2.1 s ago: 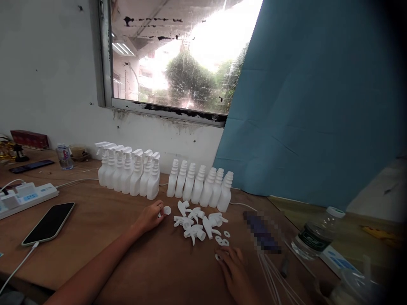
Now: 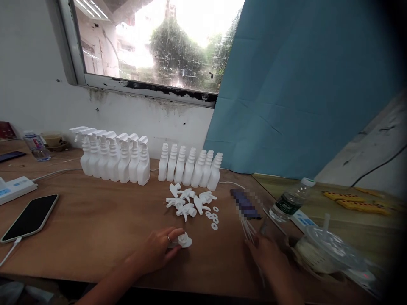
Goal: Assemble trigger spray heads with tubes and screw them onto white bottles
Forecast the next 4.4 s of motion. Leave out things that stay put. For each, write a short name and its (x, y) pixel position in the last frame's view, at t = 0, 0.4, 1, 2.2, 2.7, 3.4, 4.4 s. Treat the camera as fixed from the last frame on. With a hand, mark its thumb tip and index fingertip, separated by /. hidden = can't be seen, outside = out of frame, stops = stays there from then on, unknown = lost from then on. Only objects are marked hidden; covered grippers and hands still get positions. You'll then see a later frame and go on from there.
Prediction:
white trigger spray head: (184, 241) (184, 239) (183, 240) (180, 239) (180, 237) (180, 238) (234, 211)
thin translucent dip tube: hidden (250, 230) (229, 204) (195, 202) (195, 200) (188, 203) (227, 182)
left hand: (177, 248)/(184, 235) (178, 246)/(184, 234) (179, 246)/(184, 230) (177, 245)/(180, 235) (177, 245)/(178, 237) (178, 244)/(179, 239) (180, 167)/(177, 162)
right hand: (249, 236)/(252, 243) (249, 231)/(253, 232) (233, 209)/(233, 214) (189, 198)/(194, 215) (187, 202)/(189, 219) (179, 205)/(186, 222) (223, 210)/(236, 195)

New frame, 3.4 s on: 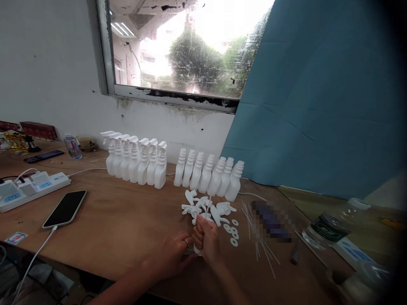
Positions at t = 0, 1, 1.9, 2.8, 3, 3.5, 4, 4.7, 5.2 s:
white plastic bottle: (179, 169) (179, 169) (184, 185) (212, 237) (211, 236) (214, 240) (210, 238) (205, 238) (202, 239)
white trigger spray head: (196, 249) (266, 230) (367, 265) (221, 193) (212, 189) (218, 193) (217, 195) stops
thin translucent dip tube: (207, 212) (252, 195) (242, 195) hidden hidden hidden hidden hidden hidden
left hand: (193, 255)/(195, 249) (199, 174)/(195, 168) (180, 189)/(183, 174) (204, 229)/(209, 218) (205, 227)/(208, 211) (209, 191)/(210, 188) (208, 191)/(207, 189) stops
right hand: (197, 214)/(204, 233) (248, 226)/(264, 211) (318, 239)/(321, 231) (215, 200)/(210, 190) (210, 199)/(207, 195) (212, 203)/(209, 196) (207, 201)/(210, 188) (203, 201)/(209, 197) (202, 201)/(203, 193)

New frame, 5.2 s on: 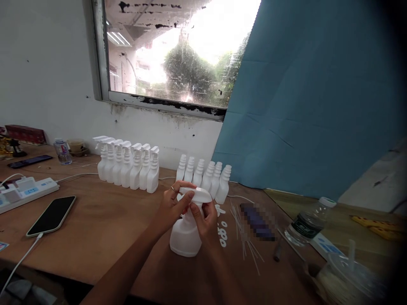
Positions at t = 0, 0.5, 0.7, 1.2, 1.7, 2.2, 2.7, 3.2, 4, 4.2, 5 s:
white plastic bottle: (186, 235) (186, 237) (185, 234) (164, 176) stops
white trigger spray head: (198, 196) (196, 197) (198, 195) (167, 152) stops
white trigger spray head: (181, 213) (181, 213) (181, 213) (181, 213) (181, 213) (181, 213) (181, 209) (189, 252) (185, 257) (186, 258) (189, 253)
small white ring gasket: (223, 243) (223, 243) (223, 243) (222, 243) (221, 242) (221, 242) (220, 241) (210, 245) (188, 253) (189, 254) hidden
left hand: (193, 193)/(194, 189) (178, 240)/(181, 222) (176, 240)/(179, 223) (163, 182)/(159, 176) (164, 183)/(157, 178) (173, 195)/(176, 189) (179, 211)/(186, 206) (183, 260)/(192, 248) (183, 265)/(189, 251) (183, 266)/(188, 253) (187, 264)/(189, 262)
right hand: (189, 203)/(192, 196) (181, 202)/(185, 209) (184, 206)/(188, 199) (211, 240)/(212, 233) (222, 244)/(217, 241) (224, 244)/(222, 239) (222, 243)/(219, 240) (218, 244)/(211, 241) (196, 263)/(188, 258) (197, 268)/(188, 263) (196, 261)/(190, 259)

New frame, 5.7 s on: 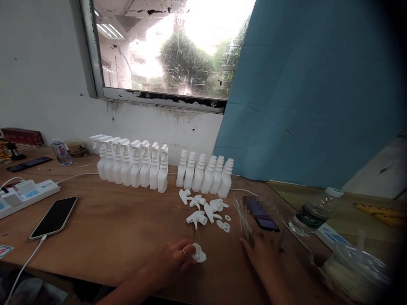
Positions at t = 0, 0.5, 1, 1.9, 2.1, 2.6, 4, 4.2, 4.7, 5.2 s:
white plastic bottle: (181, 170) (181, 170) (181, 170) (181, 170) (181, 170) (181, 170) (184, 168) (189, 180) (182, 187) (193, 216)
white trigger spray head: (198, 253) (198, 251) (197, 252) (197, 252) (197, 253) (196, 253) (361, 252) (348, 245) (311, 224) (278, 205)
thin translucent dip tube: hidden (251, 216) (221, 210) (210, 217) (219, 214) (223, 235) (256, 193) (253, 195) (243, 200) (232, 206)
left hand: (192, 259)/(193, 254) (192, 261)/(195, 236) (192, 260)/(197, 243) (191, 261)/(197, 244) (191, 262)/(197, 245) (192, 262)/(198, 246) (190, 163)/(192, 152) (199, 177)/(203, 164) (192, 186)/(197, 169) (204, 225)/(203, 201)
right hand: (243, 233)/(250, 234) (254, 226)/(253, 227) (205, 228)/(205, 234) (200, 234)/(199, 239) (199, 240)/(201, 248) (199, 244)/(201, 255) (337, 245)/(327, 230) unknown

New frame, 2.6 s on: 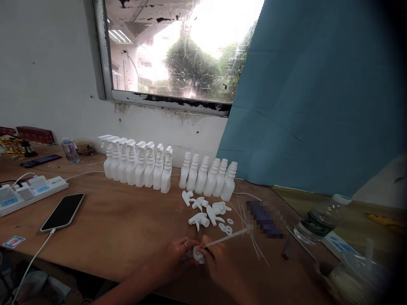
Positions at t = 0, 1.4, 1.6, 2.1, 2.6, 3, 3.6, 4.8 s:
white plastic bottle: (184, 172) (188, 169) (193, 182) (186, 188) (197, 217) (193, 237) (191, 234) (195, 237)
white trigger spray head: (198, 255) (370, 258) (355, 250) (316, 228) (282, 209) (206, 199) (204, 195) (206, 199)
thin translucent dip tube: (226, 238) (260, 197) (257, 198) (247, 202) (235, 208) hidden hidden hidden
left hand: (194, 264)/(200, 248) (194, 165)/(196, 155) (203, 179)/(207, 167) (195, 188)/(201, 171) (207, 226)/(207, 202) (204, 219)/(195, 190) (194, 191)/(198, 189) (191, 194)/(195, 194)
right hand: (202, 245)/(203, 257) (342, 252)/(331, 235) unknown

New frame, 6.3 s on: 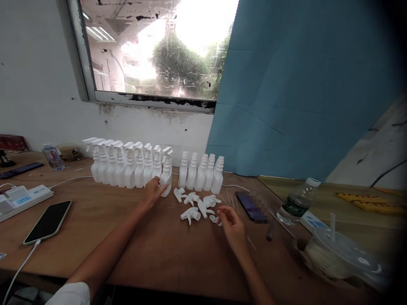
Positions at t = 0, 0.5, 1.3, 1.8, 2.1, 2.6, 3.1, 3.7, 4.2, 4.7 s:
white trigger spray head: (179, 193) (179, 193) (175, 204) (180, 235) (180, 235) (184, 236) stops
small white ring gasket: (218, 222) (218, 222) (216, 215) (182, 232) hidden hidden hidden hidden hidden hidden
thin translucent dip tube: hidden hidden hidden hidden hidden hidden (239, 202) (197, 199) stops
left hand: (167, 184)/(161, 182) (170, 186)/(164, 187) (174, 207)/(172, 209) (176, 241)/(179, 234) (177, 241)/(185, 237) (175, 243)/(183, 233) (176, 244)/(183, 231) (178, 245)/(184, 230) (178, 245)/(184, 235) (179, 241)/(182, 233)
right hand: (220, 211)/(219, 210) (223, 220)/(217, 215) (213, 216)/(213, 219) (189, 238)/(182, 236) (185, 239)/(180, 237) (226, 213)/(224, 213) (238, 208)/(239, 213) (192, 198)/(194, 214) (188, 204)/(191, 222) (189, 209)/(184, 217)

